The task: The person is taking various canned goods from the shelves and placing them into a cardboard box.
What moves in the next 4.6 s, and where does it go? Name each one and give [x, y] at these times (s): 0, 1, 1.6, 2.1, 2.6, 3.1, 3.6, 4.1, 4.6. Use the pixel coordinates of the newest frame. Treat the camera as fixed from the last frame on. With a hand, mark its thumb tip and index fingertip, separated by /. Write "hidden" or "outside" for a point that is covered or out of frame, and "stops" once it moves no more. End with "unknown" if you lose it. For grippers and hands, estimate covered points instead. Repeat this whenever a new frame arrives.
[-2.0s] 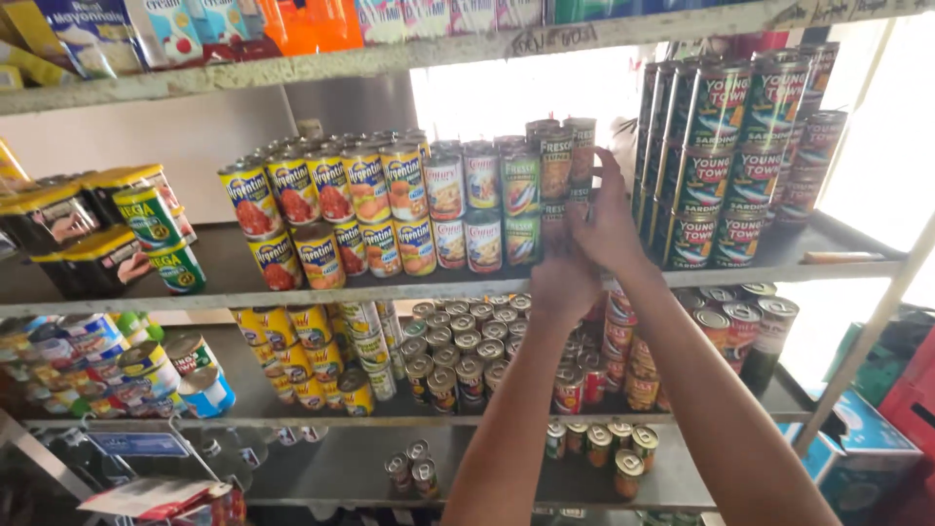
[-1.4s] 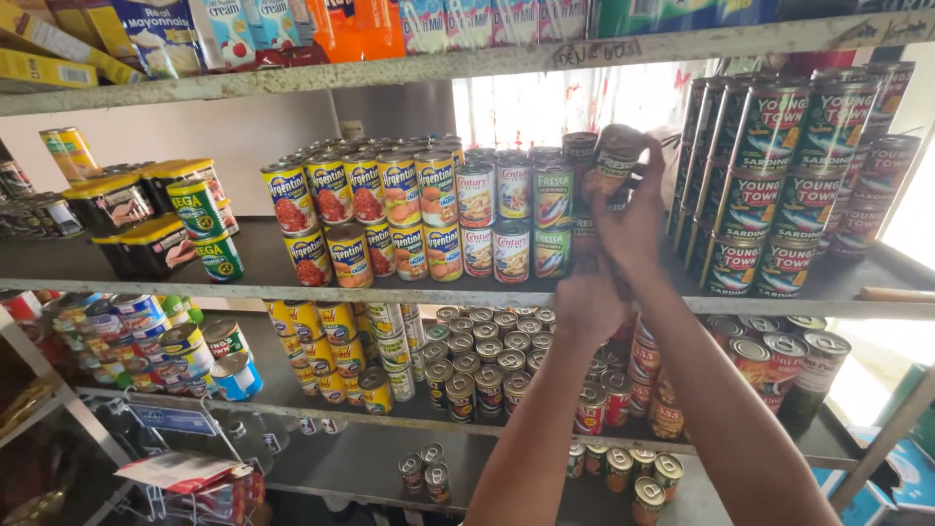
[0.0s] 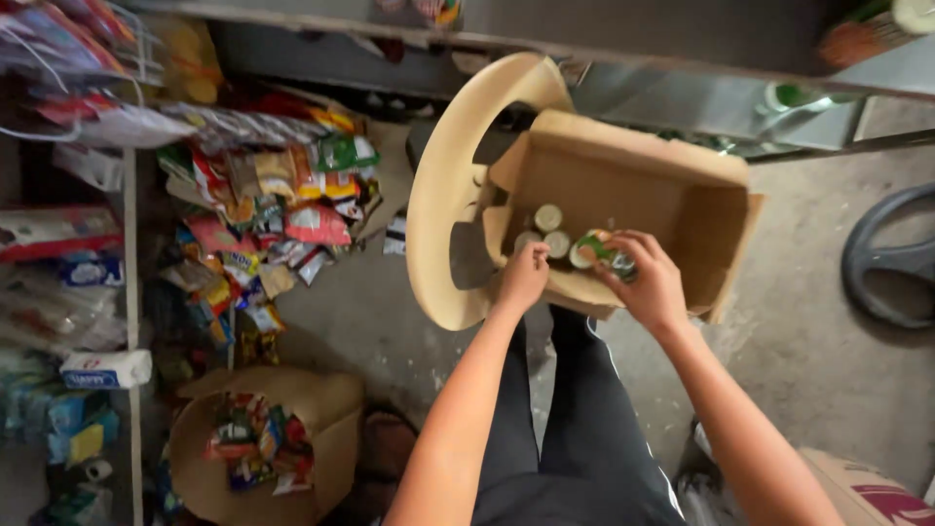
dark green and orange Fresca tuna can: [602, 256] hidden hidden hidden [571, 318] stops
left hand: [545, 255]/[547, 247] [549, 274]/[539, 257] [540, 274]/[531, 246] [572, 275]/[572, 240] unknown
right hand: [599, 269]/[608, 244] [528, 210]/[529, 194] [538, 224]/[536, 199] [586, 287]/[582, 242] unknown

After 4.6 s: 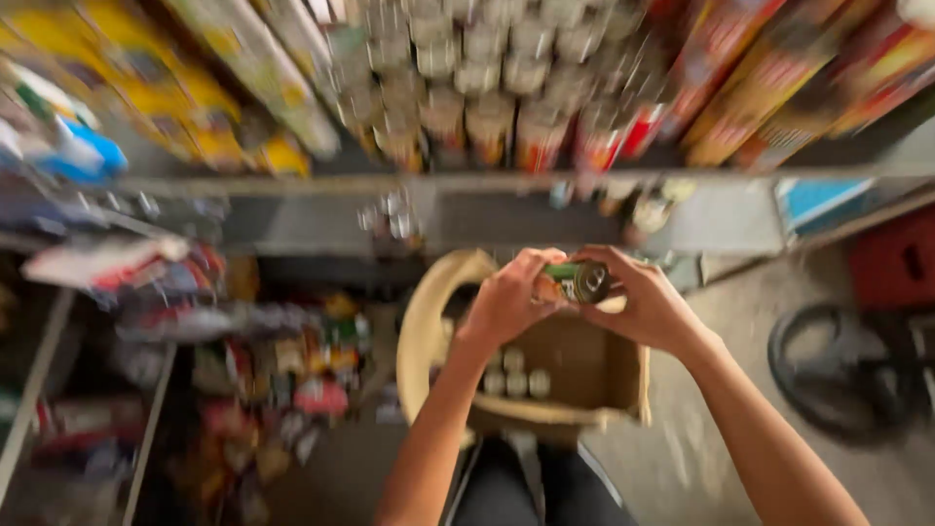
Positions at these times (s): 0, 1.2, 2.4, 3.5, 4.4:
dark green and orange Fresca tuna can: [573, 282] [518, 319] [519, 345] stops
left hand: [560, 304]/[558, 255] [515, 358]/[509, 326] [546, 290]/[543, 247] outside outside
right hand: [582, 309]/[582, 254] [516, 319]/[517, 304] [553, 292]/[555, 251] outside outside

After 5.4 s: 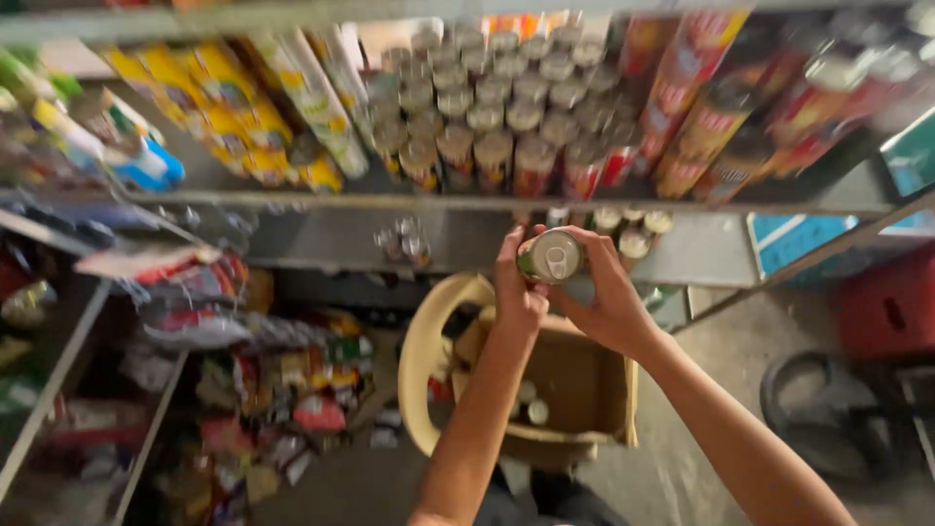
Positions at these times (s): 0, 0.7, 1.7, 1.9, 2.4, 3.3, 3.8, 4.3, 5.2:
dark green and orange Fresca tuna can: [552, 257] [553, 367] [532, 359] [534, 367] [538, 353] stops
dark green and orange Fresca tuna can: hidden hidden hidden hidden hidden outside outside [734, 27] [591, 403]
left hand: [510, 232]/[521, 222] [530, 384]/[533, 369] [520, 391]/[517, 373] [521, 397]/[516, 376] [524, 398]/[521, 373] [619, 163]/[638, 95] [655, 17]/outside [686, 60]/outside [547, 403]/[548, 384]
right hand: [546, 290]/[563, 225] [550, 376]/[556, 356] [534, 358]/[536, 351] [536, 363]/[538, 360] [540, 395]/[546, 368] [635, 170]/[657, 114] outside [679, 75]/[770, 60] [575, 402]/[592, 389]

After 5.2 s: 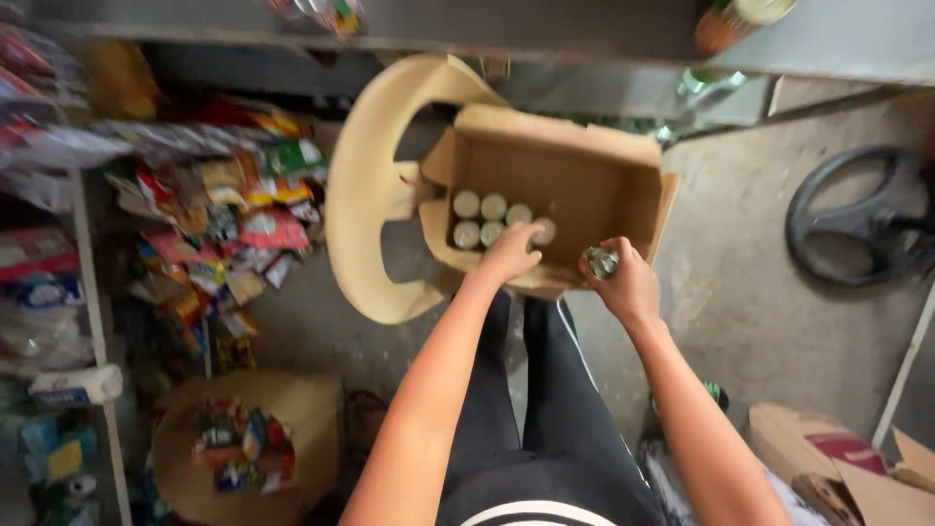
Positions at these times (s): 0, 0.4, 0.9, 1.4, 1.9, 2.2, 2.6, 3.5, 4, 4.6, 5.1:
dark green and orange Fresca tuna can: [600, 263] [559, 224] [542, 214] [538, 225] [543, 273] stops
left hand: [540, 258]/[544, 233] [528, 211]/[545, 187] [517, 195]/[544, 170] [520, 212]/[544, 182] [529, 256]/[531, 212] [553, 234]/[559, 180] outside unknown
right hand: [580, 264]/[609, 247] [545, 233]/[567, 209] [534, 223]/[551, 197] [537, 223]/[552, 220] [551, 255]/[560, 223] [561, 234]/[580, 188] outside unknown

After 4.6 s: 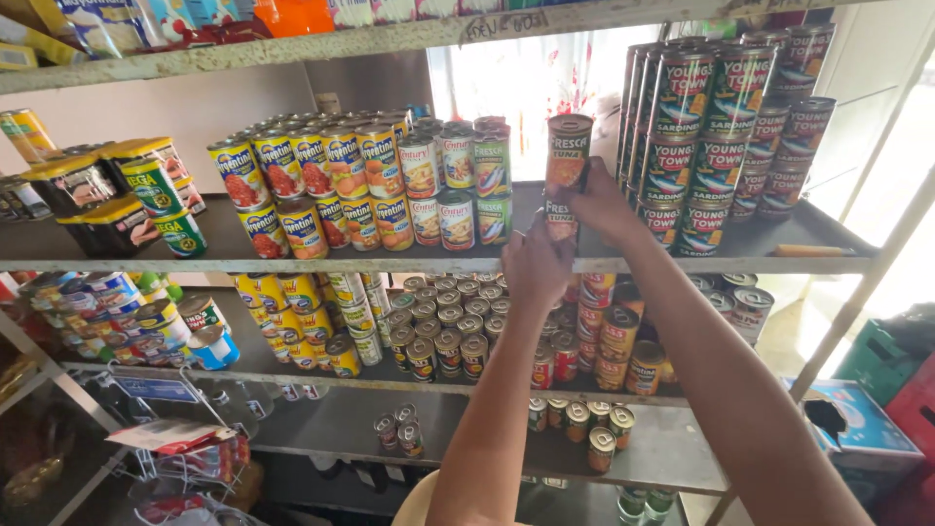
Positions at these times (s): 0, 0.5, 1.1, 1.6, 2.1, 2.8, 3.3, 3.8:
dark green and orange Fresca tuna can: [568, 152] [596, 231] outside outside outside outside stops
dark green and orange Fresca tuna can: [561, 216] [578, 226] stops
left hand: [571, 242]/[532, 206] [541, 277]/[539, 257] [553, 512]/outside outside outside outside outside [571, 384]/[563, 338]
right hand: [549, 193]/[570, 170] [569, 268]/[595, 220] outside/[593, 483] outside outside outside outside [579, 395]/[574, 347]

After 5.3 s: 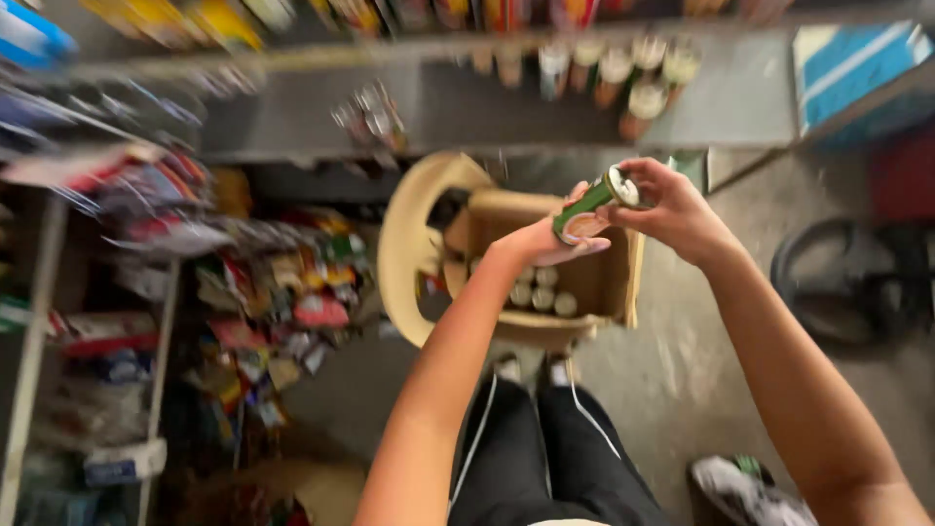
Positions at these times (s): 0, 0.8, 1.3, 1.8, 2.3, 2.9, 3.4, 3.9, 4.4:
dark green and orange Fresca tuna can: [593, 206] [546, 243] [544, 254] [551, 289] [567, 375] hidden hidden hidden hidden
left hand: [609, 250]/[599, 240] [548, 287]/[538, 270] [546, 292]/[535, 276] [536, 283]/[526, 254] [535, 172]/[517, 104] outside outside outside outside
right hand: [606, 215]/[608, 175] [539, 250]/[554, 232] [540, 261]/[559, 236] [549, 278]/[552, 242] [540, 186]/[541, 111] unknown

